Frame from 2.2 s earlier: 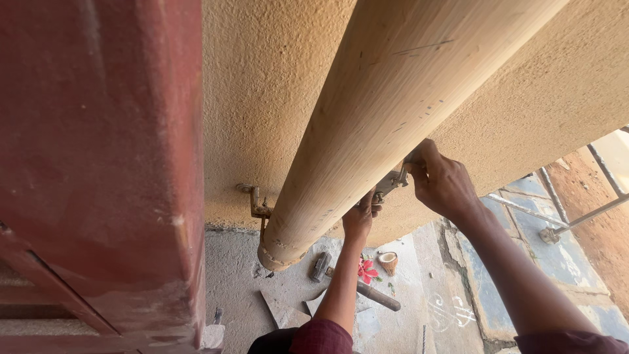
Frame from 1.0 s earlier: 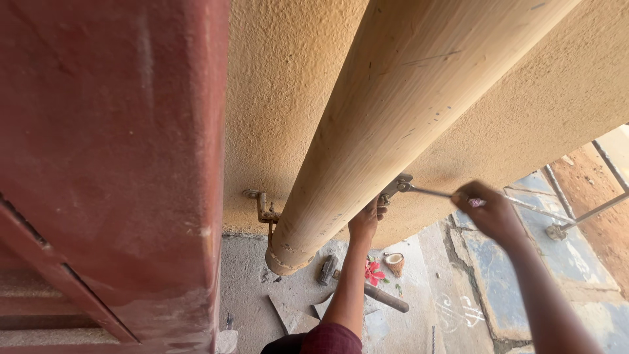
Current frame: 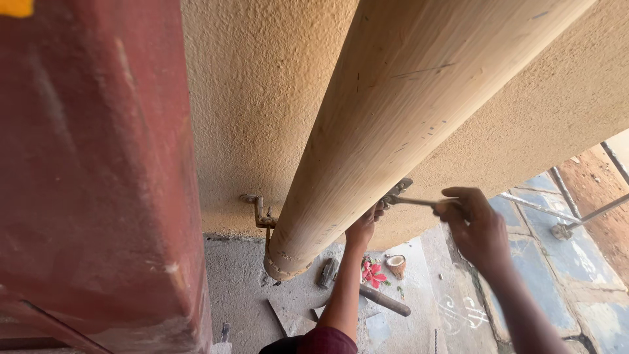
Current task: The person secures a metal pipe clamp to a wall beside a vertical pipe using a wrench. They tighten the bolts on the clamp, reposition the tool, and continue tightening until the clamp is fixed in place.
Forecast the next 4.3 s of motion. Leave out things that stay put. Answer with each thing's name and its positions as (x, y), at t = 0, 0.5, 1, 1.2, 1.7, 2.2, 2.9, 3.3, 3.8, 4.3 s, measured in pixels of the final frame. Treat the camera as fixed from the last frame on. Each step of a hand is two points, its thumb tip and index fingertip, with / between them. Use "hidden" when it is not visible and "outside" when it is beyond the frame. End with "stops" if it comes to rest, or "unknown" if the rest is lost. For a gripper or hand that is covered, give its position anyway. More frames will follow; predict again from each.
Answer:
steel open-end wrench: (418, 203) hidden hidden hidden hidden (386, 212) hidden hidden (371, 222) (413, 171)
right hand: (444, 208)/(449, 196) (423, 159)/(425, 162) (382, 171)/(377, 160) (380, 174)/(381, 160) (420, 173)/(415, 170) (391, 227)/(391, 230) (410, 167)/(406, 162) (431, 157)/(430, 168) (369, 232)/(362, 241) (421, 167)/(417, 166)

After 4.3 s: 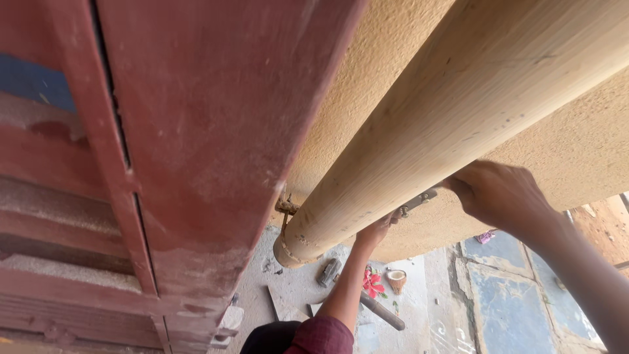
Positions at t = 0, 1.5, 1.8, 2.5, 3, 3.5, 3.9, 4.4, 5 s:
steel open-end wrench: (441, 184) (450, 207) (436, 209) (406, 213) (426, 211) (430, 206) (432, 203) (435, 199) (441, 193)
right hand: (450, 181)/(446, 180) (464, 216)/(463, 213) (458, 183)/(461, 191) (414, 233)/(407, 239) (438, 213)/(437, 217) (438, 177)/(438, 171) (454, 193)/(453, 195) (442, 198)/(448, 208) (462, 191)/(463, 195)

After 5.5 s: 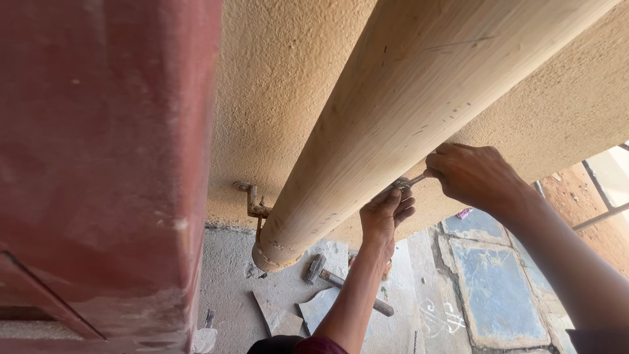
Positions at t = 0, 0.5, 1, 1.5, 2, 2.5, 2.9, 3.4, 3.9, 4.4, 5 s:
steel open-end wrench: (421, 178) (410, 178) (408, 203) (394, 194) (380, 196) (408, 187) (431, 181) (383, 206) (389, 195) (420, 195) (458, 195)
small metal hex nut: (396, 177) (398, 181) (400, 185) (403, 186) (403, 187) (402, 187) (401, 188) (390, 193) (406, 187) stops
left hand: (398, 189)/(402, 185) (395, 190)/(400, 185) (401, 202)/(396, 190) (387, 213)/(378, 189) (367, 198)/(366, 185) (365, 191)/(359, 174) (391, 203)/(391, 193) (398, 208)/(390, 197) (376, 203)/(371, 190) (384, 214)/(380, 199) (395, 203)/(397, 201)
right hand: (437, 166)/(438, 170) (427, 170)/(430, 173) (408, 216)/(407, 218) (378, 197)/(352, 202) (383, 208)/(386, 202) (366, 196)/(355, 182) (455, 170)/(460, 162) (371, 240)/(368, 235) (368, 205)/(352, 205) (397, 215)/(377, 196) (485, 185)/(490, 172)

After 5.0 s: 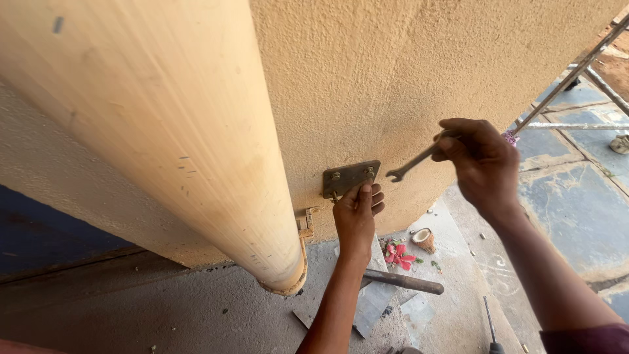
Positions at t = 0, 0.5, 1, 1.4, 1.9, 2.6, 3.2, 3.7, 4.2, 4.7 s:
steel open-end wrench: (418, 159) (399, 149) (407, 157) (389, 192) (361, 188) (385, 142) (383, 139) (411, 146) (431, 171) (440, 192)
small metal hex nut: (370, 171) (371, 166) (375, 168) (375, 170) (373, 169) hidden hidden (373, 170) (359, 171) (348, 181)
left hand: (366, 186)/(372, 181) (370, 174)/(372, 170) (371, 174)/(370, 170) (372, 170)/(372, 167) (354, 203)/(346, 194) (375, 178)/(372, 157) (367, 182)/(366, 178) (377, 173)/(379, 173) (376, 170)/(369, 184) (373, 176)/(366, 188)
right hand: (443, 138)/(443, 122) (421, 132)/(422, 120) (433, 143)/(434, 136) (403, 208)/(403, 210) (342, 215)/(333, 218) (377, 158)/(373, 165) (381, 135)/(395, 115) (417, 124)/(420, 106) (442, 164)/(451, 148) (448, 186)/(457, 170)

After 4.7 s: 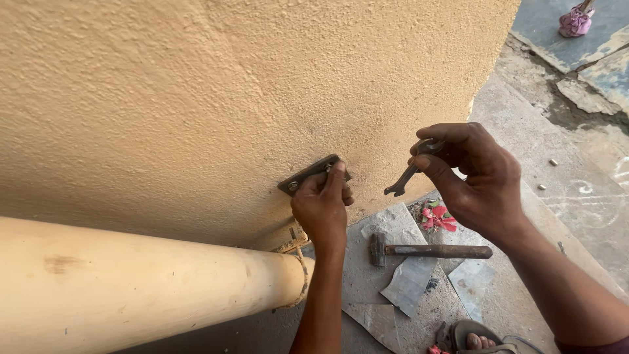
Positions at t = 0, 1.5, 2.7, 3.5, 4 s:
steel open-end wrench: (408, 173) (397, 186) (349, 151) (346, 157) (386, 188)
small metal hex nut: (330, 166) (328, 165) (322, 169) (300, 181) (284, 175)
left hand: (340, 163)/(341, 176) (332, 165)/(340, 179) (331, 178)/(336, 173) (333, 174)/(341, 166) (263, 266)/(246, 253)
right hand: (418, 162)/(423, 137) (407, 183)/(410, 167) (363, 142)/(372, 124) (352, 142)/(352, 132) (394, 190)/(399, 180)

